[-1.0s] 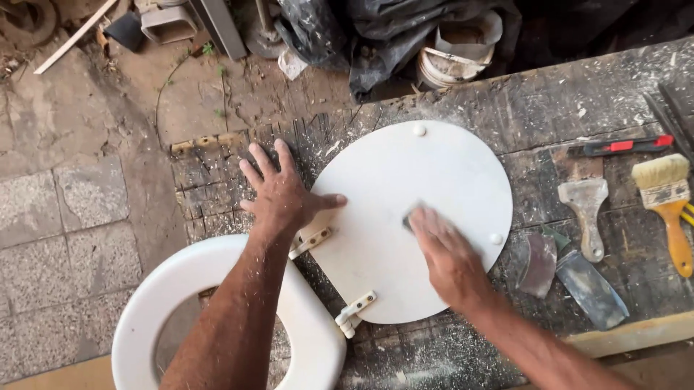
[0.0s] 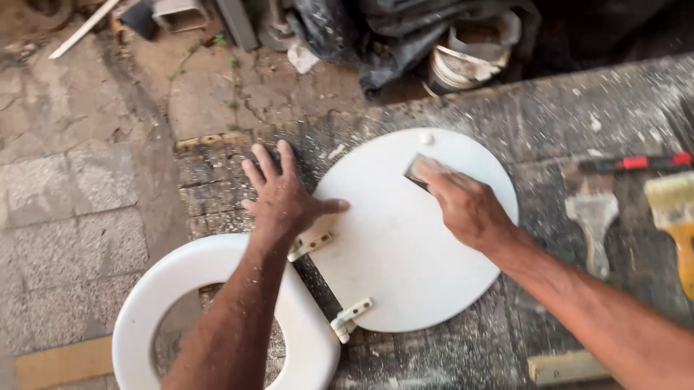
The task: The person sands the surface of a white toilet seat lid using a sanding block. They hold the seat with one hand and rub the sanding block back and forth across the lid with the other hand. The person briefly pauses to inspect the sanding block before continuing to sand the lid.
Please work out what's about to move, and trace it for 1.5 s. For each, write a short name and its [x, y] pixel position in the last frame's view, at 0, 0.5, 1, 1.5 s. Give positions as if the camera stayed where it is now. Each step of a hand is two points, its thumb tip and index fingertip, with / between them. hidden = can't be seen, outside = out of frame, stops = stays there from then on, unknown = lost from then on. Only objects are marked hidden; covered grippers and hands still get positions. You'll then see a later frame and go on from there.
sanding block: [426, 174] [422, 167] [443, 219] [460, 206]
right hand: [427, 182]/[409, 170] [416, 175]/[401, 167] [443, 229]/[415, 236] [461, 222]/[436, 232]

